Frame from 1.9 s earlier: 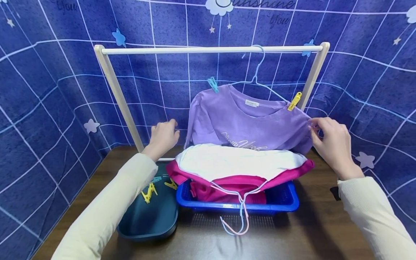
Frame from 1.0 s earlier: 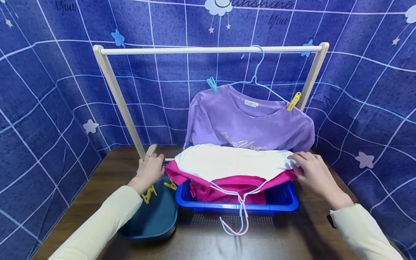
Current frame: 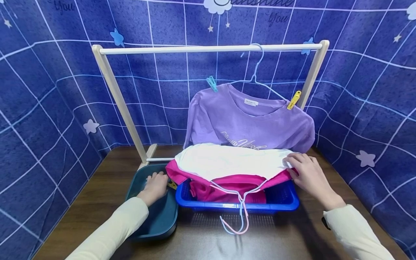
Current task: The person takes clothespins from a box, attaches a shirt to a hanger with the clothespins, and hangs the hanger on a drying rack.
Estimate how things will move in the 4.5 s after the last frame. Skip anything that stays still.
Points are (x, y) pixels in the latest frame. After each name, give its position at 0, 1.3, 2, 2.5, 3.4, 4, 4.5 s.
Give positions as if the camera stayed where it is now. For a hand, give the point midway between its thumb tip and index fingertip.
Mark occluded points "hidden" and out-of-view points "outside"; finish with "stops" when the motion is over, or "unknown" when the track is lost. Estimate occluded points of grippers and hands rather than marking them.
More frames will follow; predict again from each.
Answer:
yellow clothespin: (172, 185) (169, 187) (164, 184) (163, 183) (158, 179) (154, 165) (162, 157)
left hand: (163, 185) (160, 188) (156, 185) (155, 184) (151, 180) (146, 165) (155, 157)
right hand: (283, 166) (282, 166) (281, 165) (279, 162) (277, 155) (280, 154) (281, 152)

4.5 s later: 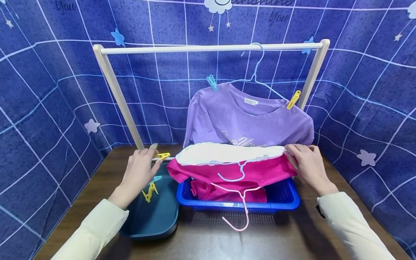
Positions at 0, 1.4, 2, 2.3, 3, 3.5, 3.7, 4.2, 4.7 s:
yellow clothespin: (162, 156) (185, 148) (192, 146) (195, 145) (198, 146) (200, 147) (200, 147) (199, 145) (197, 143)
left hand: (156, 156) (178, 149) (183, 145) (186, 143) (188, 144) (190, 144) (191, 143) (192, 144) (180, 143)

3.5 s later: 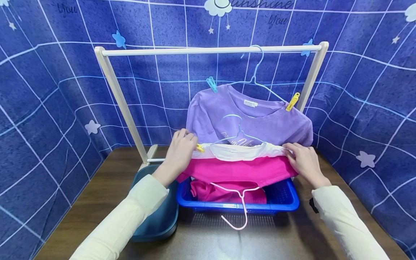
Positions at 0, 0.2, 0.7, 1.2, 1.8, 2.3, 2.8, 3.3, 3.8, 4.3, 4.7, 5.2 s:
yellow clothespin: (154, 190) (154, 190) (154, 190) (154, 190) (154, 190) (154, 190) hidden hidden hidden hidden hidden (162, 185)
left hand: (190, 145) (191, 144) (191, 145) (180, 144) (158, 152) (153, 170) (154, 181) (151, 187) (155, 187) (159, 183) (157, 188) (155, 190)

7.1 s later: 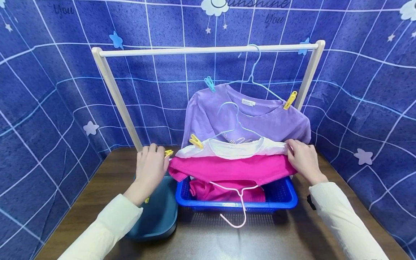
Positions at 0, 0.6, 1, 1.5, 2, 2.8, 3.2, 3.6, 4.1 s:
yellow clothespin: (168, 153) (193, 157) (214, 156) (234, 153) (255, 144) hidden hidden hidden hidden
left hand: (161, 154) (189, 155) (209, 155) (231, 152) (252, 143) (269, 135) (274, 136) stops

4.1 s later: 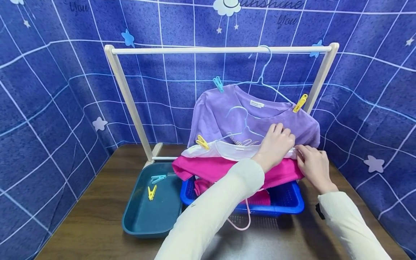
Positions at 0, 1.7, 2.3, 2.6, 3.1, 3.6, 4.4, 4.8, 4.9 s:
white T-shirt on a light blue hanger: (239, 150) (241, 151) (242, 150) (241, 150) (241, 150) (240, 151) (241, 144) (242, 140) (242, 139)
yellow clothespin: (203, 142) (203, 142) (203, 142) (203, 142) (203, 142) (203, 142) (201, 132) (201, 125) (201, 122)
yellow clothespin: hidden (281, 141) (281, 141) (281, 141) (281, 141) (281, 141) (282, 133) (282, 127) (283, 126)
left hand: (283, 142) (229, 140) (198, 135) (191, 139) (189, 149) (187, 149) (185, 139) (184, 132) (184, 130)
right hand: (292, 149) (292, 149) (292, 149) (291, 148) (292, 149) (291, 149) (293, 143) (293, 137) (293, 136)

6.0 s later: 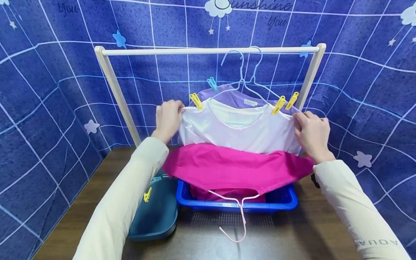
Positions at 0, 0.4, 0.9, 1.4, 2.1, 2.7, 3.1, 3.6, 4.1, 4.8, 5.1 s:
yellow clothespin: (196, 101) (196, 91) (195, 86) (192, 85) (192, 95) (198, 93) stops
yellow clothespin: (279, 105) (280, 97) (279, 92) (276, 91) (272, 101) stops
left hand: (179, 108) (179, 99) (177, 93) (176, 92) (175, 103) (176, 107) (168, 117) (157, 137) (151, 162) (149, 180) (148, 185)
right hand: (290, 118) (292, 111) (291, 107) (289, 105) (284, 115) (286, 118) (293, 121) (293, 144) (291, 168) (296, 180) (295, 181)

